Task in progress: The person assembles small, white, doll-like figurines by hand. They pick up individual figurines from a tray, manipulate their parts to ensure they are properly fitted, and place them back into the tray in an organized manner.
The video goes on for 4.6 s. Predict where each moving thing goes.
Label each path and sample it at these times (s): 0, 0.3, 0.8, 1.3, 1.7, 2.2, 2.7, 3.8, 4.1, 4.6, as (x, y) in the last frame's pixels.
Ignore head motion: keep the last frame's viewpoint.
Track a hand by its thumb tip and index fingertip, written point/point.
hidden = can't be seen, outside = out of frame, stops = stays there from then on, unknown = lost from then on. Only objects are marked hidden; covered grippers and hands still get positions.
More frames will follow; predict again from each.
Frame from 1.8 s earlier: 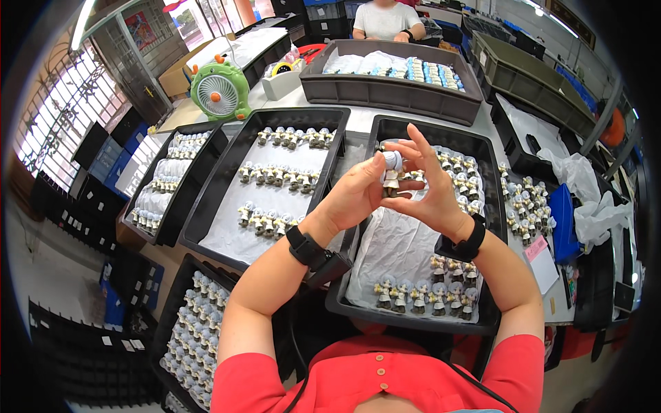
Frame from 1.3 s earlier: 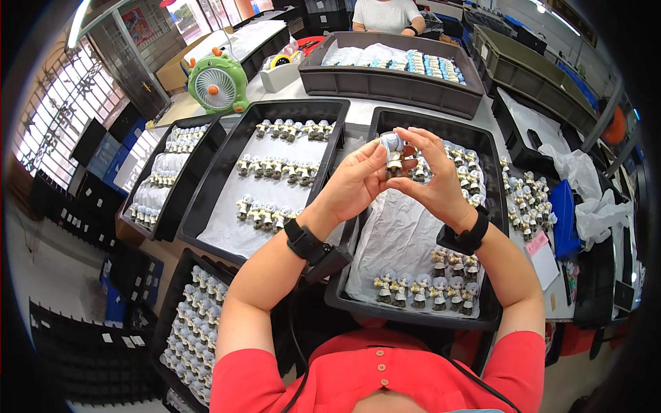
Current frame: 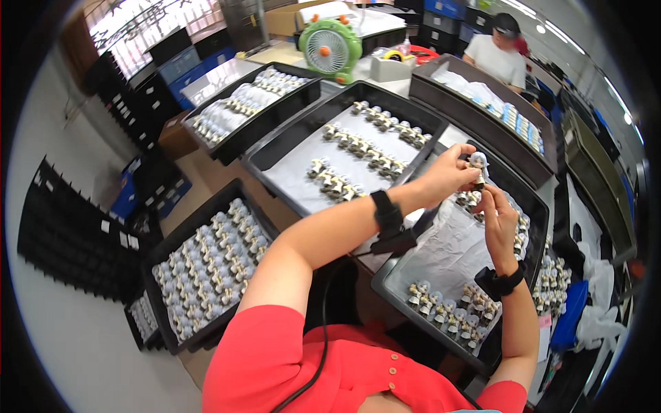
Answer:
small white doll figurine: (478, 168) (357, 129) (307, 156) stops
small white doll figurine: (418, 293) (418, 293) (418, 293) (418, 293) (428, 266) (483, 201) (480, 195) (486, 187) (483, 186) (480, 184)
left hand: (478, 172)/(476, 154) (351, 140)/(354, 127) (299, 155)/(310, 147) (302, 155)/(315, 144) (311, 138)/(324, 132) (478, 183)/(487, 181) (472, 183)/(478, 172) (472, 173)/(483, 171) (470, 168)/(485, 182) (467, 163)/(483, 175)
right hand: (483, 192)/(480, 187) (481, 197)/(481, 186) (469, 206)/(468, 197) (427, 289)/(426, 270) (435, 270)/(432, 251) (486, 202)/(486, 182) (463, 223)/(484, 175) (466, 210)/(501, 173) (467, 213)/(502, 170) (467, 210)/(507, 167)

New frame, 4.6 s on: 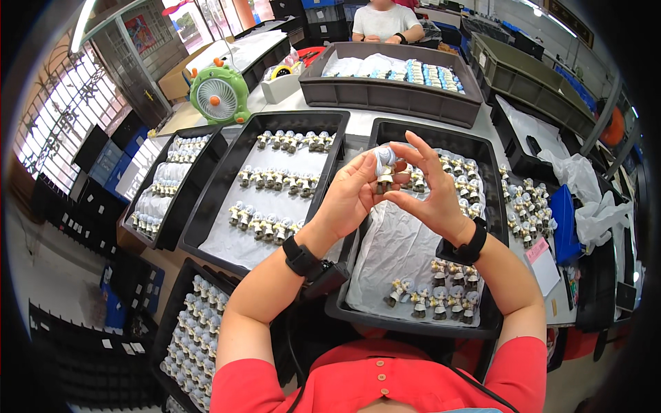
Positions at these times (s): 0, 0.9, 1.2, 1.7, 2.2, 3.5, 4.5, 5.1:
small white doll figurine: (384, 168) (383, 168) (381, 164) (296, 148) hidden hidden hidden hidden
left hand: (366, 151)/(393, 152) (368, 154)/(389, 143) (370, 157)/(387, 141) (299, 164)/(298, 143) (227, 193)/(230, 191) (235, 211)/(249, 200) (248, 190)/(258, 187) (259, 195)/(266, 180)
right hand: (390, 196)/(410, 132) (390, 198)/(406, 140) (390, 191)/(406, 137) (404, 180)/(409, 137) (400, 181)/(395, 163) (398, 190)/(394, 182) (403, 196)/(399, 186) (437, 156)/(434, 144)

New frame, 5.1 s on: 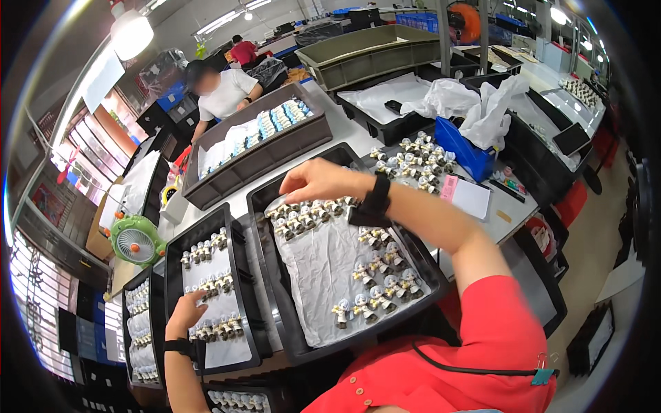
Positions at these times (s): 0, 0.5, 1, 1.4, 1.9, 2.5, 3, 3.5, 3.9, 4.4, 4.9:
thin white liner sheet: (490, 116) (497, 112) (496, 117) (508, 103) (406, 275) (233, 388) (253, 390) outside (181, 404) (142, 410) (207, 349)
left hand: (206, 308)/(204, 293) (238, 282)/(238, 263) (311, 282)/(319, 262) (344, 266)/(349, 249) (366, 266)/(374, 243) (106, 318)/(112, 313) (173, 394)/(171, 398) (236, 355)/(224, 348) (111, 332)/(113, 338) unknown
right hand: (293, 200)/(288, 190) (508, 97)/(511, 94) (503, 79)/(505, 73) outside outside (318, 264)/(312, 251) (263, 265)/(267, 257) (229, 356)/(200, 322) (220, 320)/(222, 310) (113, 349)/(123, 337) (209, 239)/(218, 242)

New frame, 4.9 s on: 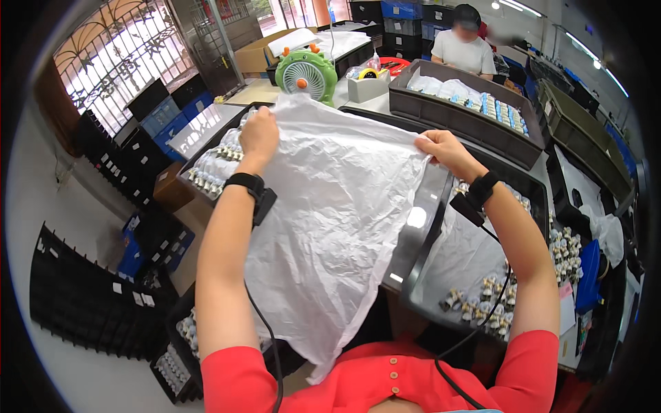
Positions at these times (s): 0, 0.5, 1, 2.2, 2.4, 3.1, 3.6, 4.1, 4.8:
thin white liner sheet: (325, 217) (356, 204) (354, 211) (355, 222) (353, 224) (357, 224) (353, 219) (351, 216) (337, 216)
left hand: (273, 115)/(267, 117) (317, 111)/(315, 110) (352, 137)/(344, 113) (374, 150)/(361, 132) (375, 152)/(362, 132) (376, 157)/(361, 131) (369, 157)/(361, 128) (368, 173)/(362, 151) (367, 168)/(369, 138)
right hand: (414, 140)/(414, 149) (425, 131)/(425, 132) (432, 129)/(429, 125) (406, 159)/(403, 138) (409, 165)/(404, 137) (416, 178)/(405, 144) (414, 179)/(402, 143) (409, 165)/(404, 139) (471, 197)/(465, 171)

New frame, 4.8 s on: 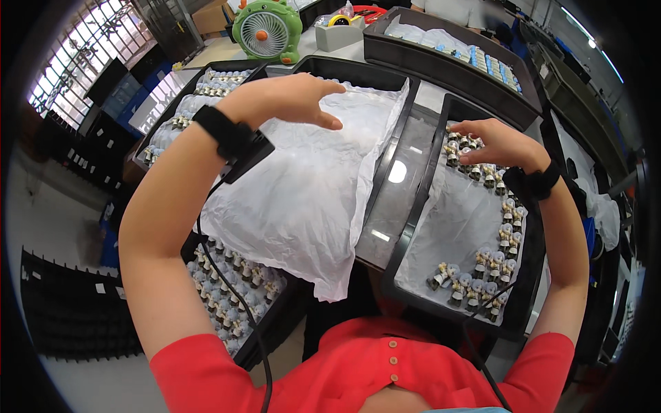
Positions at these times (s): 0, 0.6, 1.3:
thin white liner sheet: (305, 186) (298, 162) (317, 153)
left hand: (337, 127)/(339, 91) (330, 222)/(322, 184) (337, 202)/(345, 172)
right hand: (464, 161)/(456, 130) (394, 91)/(397, 78) (458, 112)/(459, 103)

